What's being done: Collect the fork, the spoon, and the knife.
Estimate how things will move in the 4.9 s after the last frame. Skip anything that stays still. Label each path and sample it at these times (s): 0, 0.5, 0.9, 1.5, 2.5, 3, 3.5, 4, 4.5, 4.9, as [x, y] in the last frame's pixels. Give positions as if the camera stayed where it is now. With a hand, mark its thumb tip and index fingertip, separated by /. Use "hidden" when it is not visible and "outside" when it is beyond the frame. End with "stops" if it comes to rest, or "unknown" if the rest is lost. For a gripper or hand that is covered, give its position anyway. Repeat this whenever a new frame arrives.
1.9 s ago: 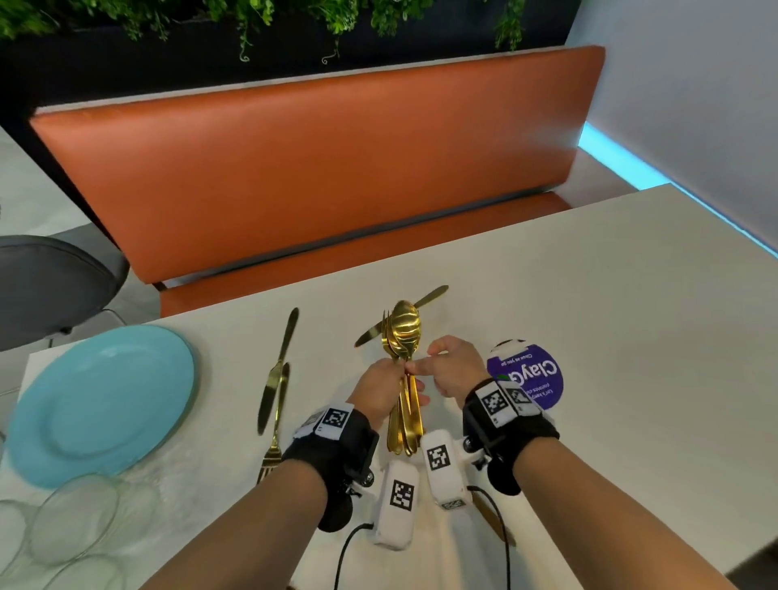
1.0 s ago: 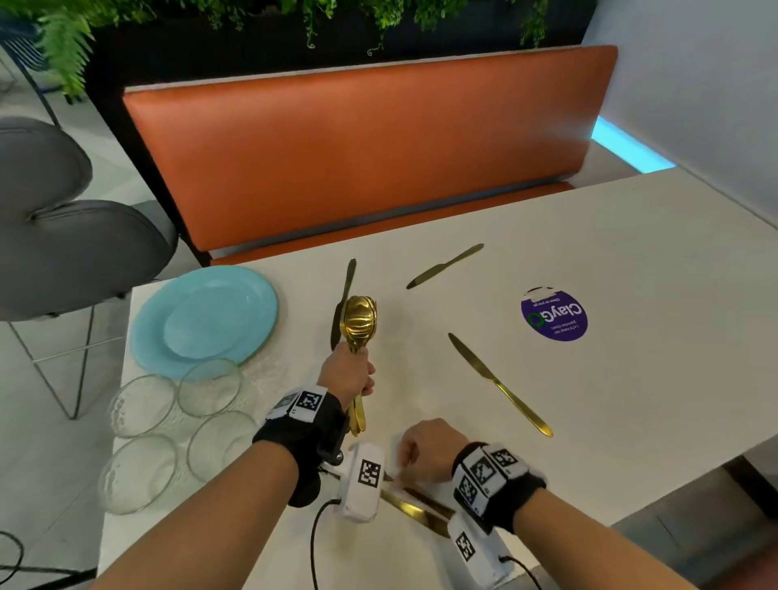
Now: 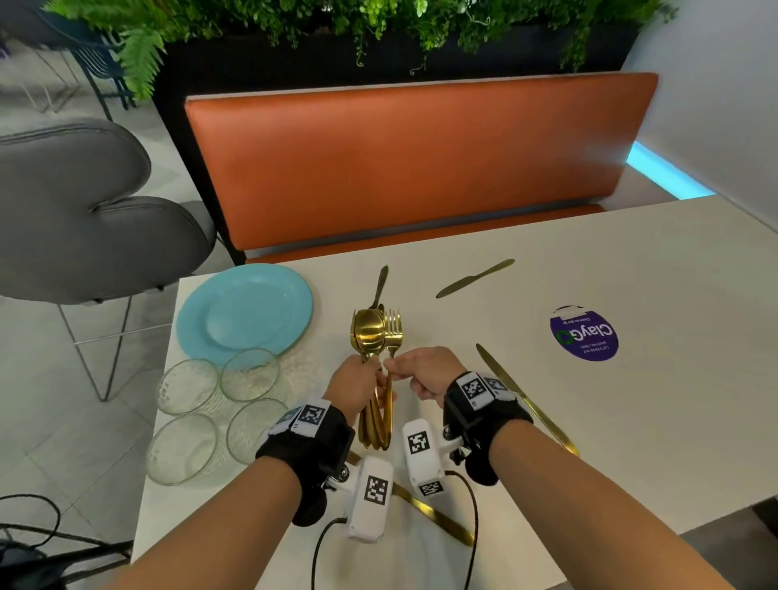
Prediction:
bunch of gold spoons and forks: [372, 367] [356, 363] [338, 355] [341, 351] [343, 364] [330, 369] [324, 371] [324, 368] [316, 378] [316, 378]
gold fork: [376, 347] [376, 347] [376, 347] [399, 351] [345, 357] hidden hidden hidden hidden hidden
left hand: [377, 356]/[387, 370] [360, 357]/[369, 364] [339, 347]/[344, 350] [342, 344]/[345, 346] [353, 375]/[344, 370] [324, 375]/[326, 381] [323, 383]/[313, 377] [322, 369]/[306, 363] [359, 355]/[358, 340] [399, 376]/[399, 361]
right hand: [383, 361]/[390, 366] [375, 350]/[377, 355] [391, 340]/[371, 332] [414, 336]/[409, 341] [346, 368]/[346, 375] [345, 376]/[334, 375] [336, 374]/[326, 372] [347, 377]/[334, 366] [387, 466]/[403, 448] [428, 507]/[436, 481]

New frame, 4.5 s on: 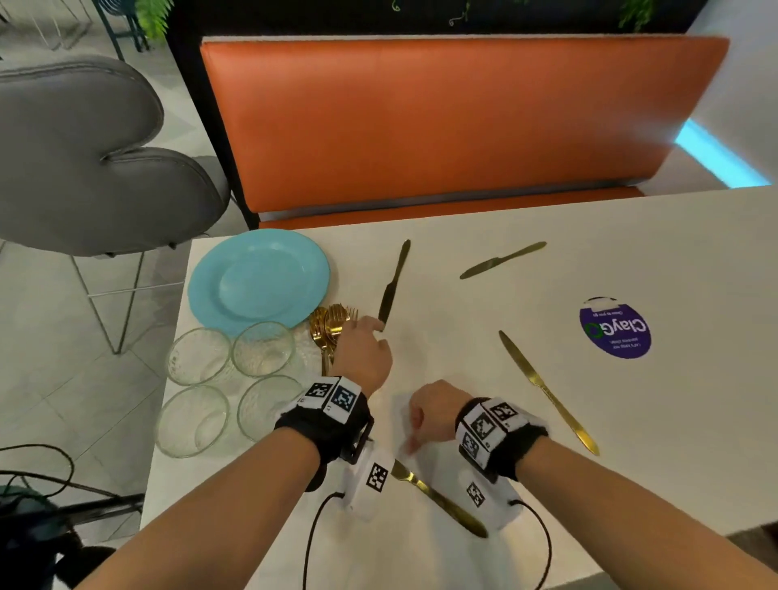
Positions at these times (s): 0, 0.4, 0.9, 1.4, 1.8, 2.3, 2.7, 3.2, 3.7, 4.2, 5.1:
gold knife: [435, 495] [438, 484] [501, 439] [503, 366] [482, 347] [469, 339] [463, 335] [456, 311] [429, 283] [427, 282] [413, 279]
gold knife: [545, 389] [545, 389] [545, 389] [545, 389] [544, 380] [555, 394] [494, 345] [464, 310] [438, 274] [435, 273] [419, 270]
gold knife: [503, 259] [503, 259] [503, 259] [503, 259] [503, 259] [503, 259] [503, 259] [503, 259] [505, 259] [509, 265] [423, 274]
left hand: [380, 337]/[379, 321] [421, 362]/[421, 345] [449, 355]/[442, 330] [511, 376]/[528, 392] [489, 359]/[498, 362] [475, 345]/[486, 353] [470, 346]/[478, 351] [453, 323]/[462, 331] [432, 291]/[441, 307] [428, 290]/[439, 300] [418, 284]/[426, 297]
right hand: [402, 453]/[420, 437] [442, 498]/[450, 471] [508, 453]/[516, 451] [513, 387]/[509, 396] [538, 387]/[540, 384] [552, 403]/[564, 403] [489, 354]/[495, 370] [474, 334]/[465, 333] [524, 268]/[507, 252] [520, 263]/[514, 267] [428, 288]/[423, 289]

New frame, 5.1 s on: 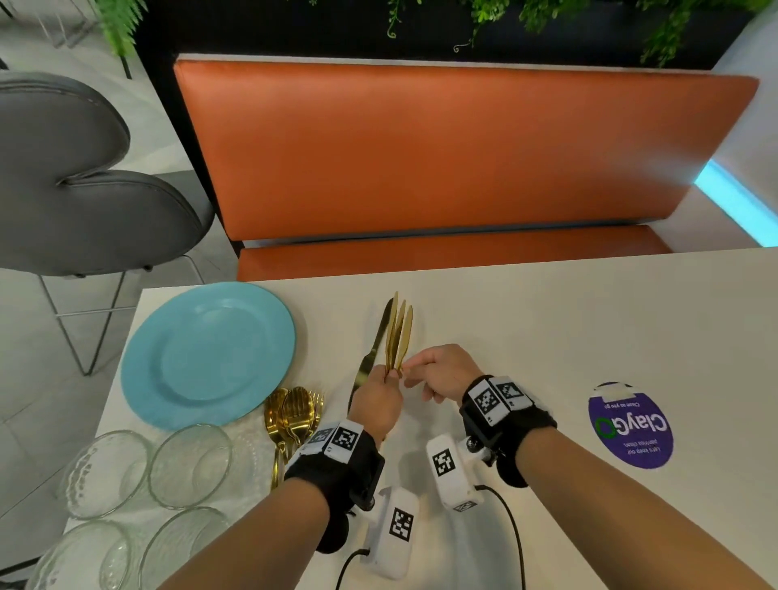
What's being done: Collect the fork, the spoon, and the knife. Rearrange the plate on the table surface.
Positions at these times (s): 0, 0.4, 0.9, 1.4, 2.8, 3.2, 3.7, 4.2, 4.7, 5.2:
gold knife: [391, 353] [341, 345] [329, 348] [338, 369] [343, 461] [331, 470] [322, 481] [320, 489] stops
gold knife: [396, 353] [346, 345] [334, 348] hidden hidden hidden hidden hidden hidden hidden
gold knife: [402, 353] [351, 344] [340, 348] hidden hidden hidden hidden hidden hidden hidden
gold knife: [372, 352] [378, 342] [407, 378] [441, 360] [356, 445] hidden hidden hidden hidden hidden
left hand: [395, 366]/[404, 380] [353, 355]/[356, 376] [339, 365]/[351, 372] [347, 380]/[360, 386] [342, 461]/[343, 458] [329, 492]/[335, 467] [343, 469]/[332, 478] [281, 405]/[279, 393] [236, 375]/[238, 355] [224, 365]/[223, 349]
right hand: [407, 371]/[401, 372] [404, 342]/[376, 330] [426, 348]/[425, 354] [445, 370]/[449, 385] [349, 479]/[346, 491] [345, 481]/[352, 482] [341, 473]/[345, 464] [321, 375]/[333, 377] [276, 356]/[288, 364] [267, 318]/[279, 342]

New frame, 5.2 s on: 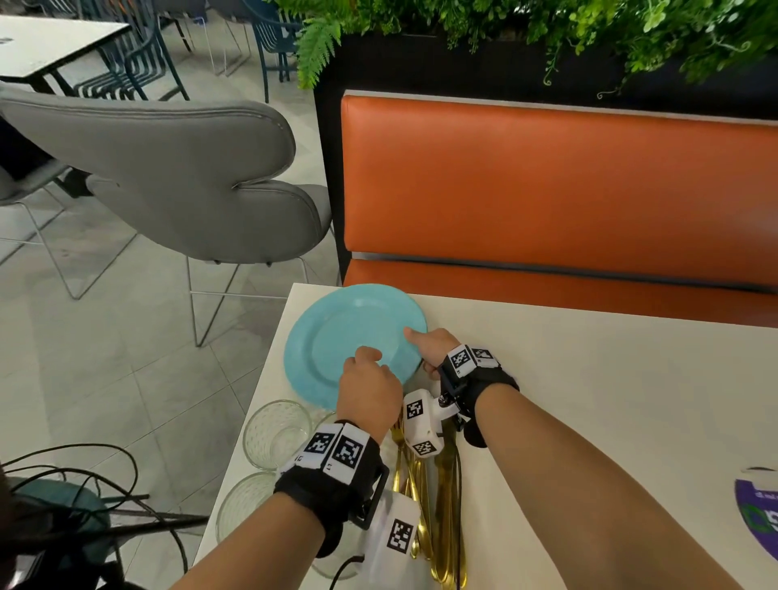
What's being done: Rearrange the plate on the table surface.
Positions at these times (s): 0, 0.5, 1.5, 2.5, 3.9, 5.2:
turquoise plate: [355, 346] [395, 331] [762, 572] outside outside outside
turquoise plate: hidden hidden hidden [777, 518] outside outside
left hand: [377, 362]/[373, 347] [394, 366]/[382, 345] [659, 467]/[650, 481] outside outside/[769, 443] [638, 519]/[618, 514]
right hand: [404, 327]/[411, 351] [448, 315]/[450, 329] outside outside outside outside

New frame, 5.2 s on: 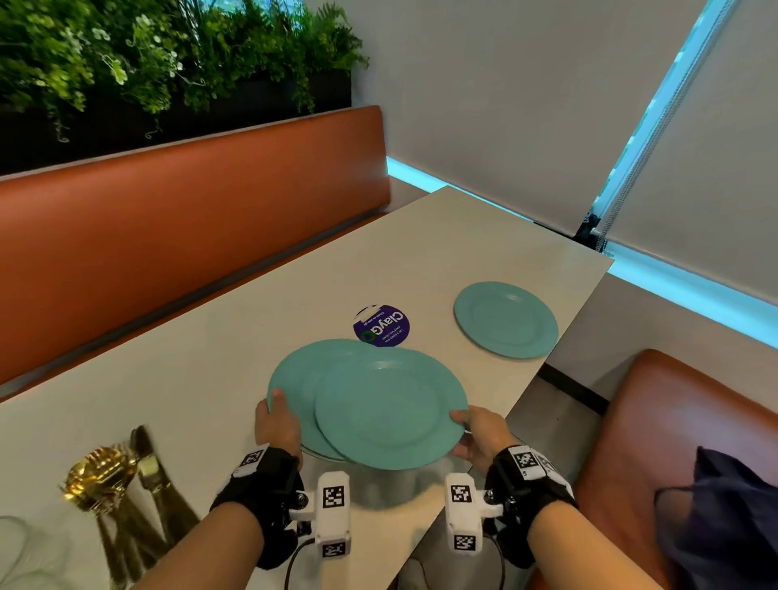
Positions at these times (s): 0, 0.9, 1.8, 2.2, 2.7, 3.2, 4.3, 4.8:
turquoise plate: [506, 320] [506, 320] [506, 320] [506, 317] [495, 329] [493, 336] [499, 333] [499, 333]
turquoise plate: [390, 408] [393, 433] [380, 453] [380, 453] [380, 453] [380, 453] [379, 467] [365, 479]
turquoise plate: [310, 392] [269, 376] [336, 332] [345, 311] [344, 316] [322, 329] [295, 346] [326, 322]
left hand: [275, 389]/[281, 396] [187, 380]/[199, 387] [271, 329]/[277, 337] [285, 309]/[288, 316] [286, 312]/[290, 320] [259, 326]/[265, 333] [221, 344]/[230, 349] [259, 319]/[264, 327]
right hand: [452, 423]/[444, 415] [438, 470]/[437, 473] [476, 382]/[480, 395] [511, 357]/[508, 360] [491, 376]/[499, 365] [489, 382]/[491, 379] [443, 452]/[436, 441] [465, 379]/[468, 384]

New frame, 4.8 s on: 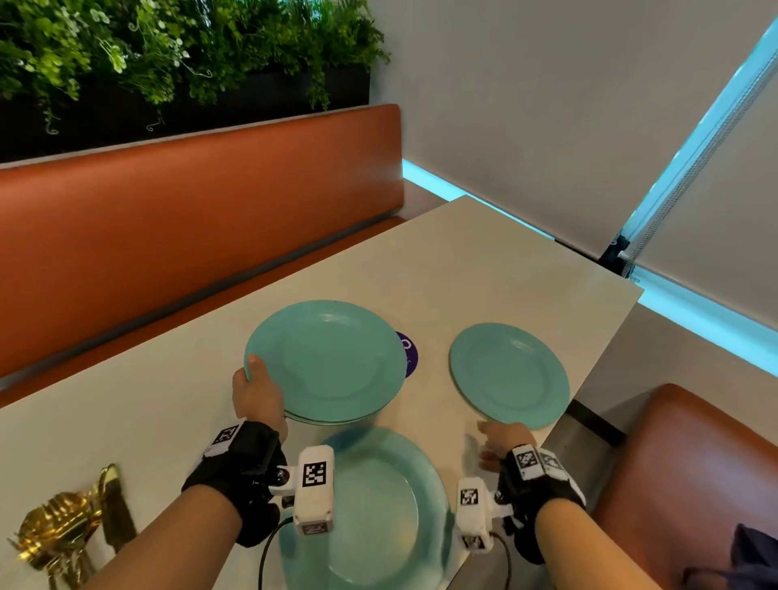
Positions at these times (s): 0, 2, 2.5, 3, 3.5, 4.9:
turquoise plate: [326, 360] [367, 291] [375, 285] stops
turquoise plate: hidden [269, 330] [272, 334] [276, 341] [271, 349] [242, 354]
left hand: [250, 356]/[257, 360] [213, 347]/[211, 350] [209, 339]/[213, 351] [209, 346]/[214, 359] [214, 360]/[231, 360] [186, 386]/[171, 391]
right hand: [478, 426]/[481, 433] [398, 301]/[390, 307] [397, 293]/[400, 300] [394, 284]/[398, 292] [335, 335]/[324, 335] [290, 342]/[293, 341]

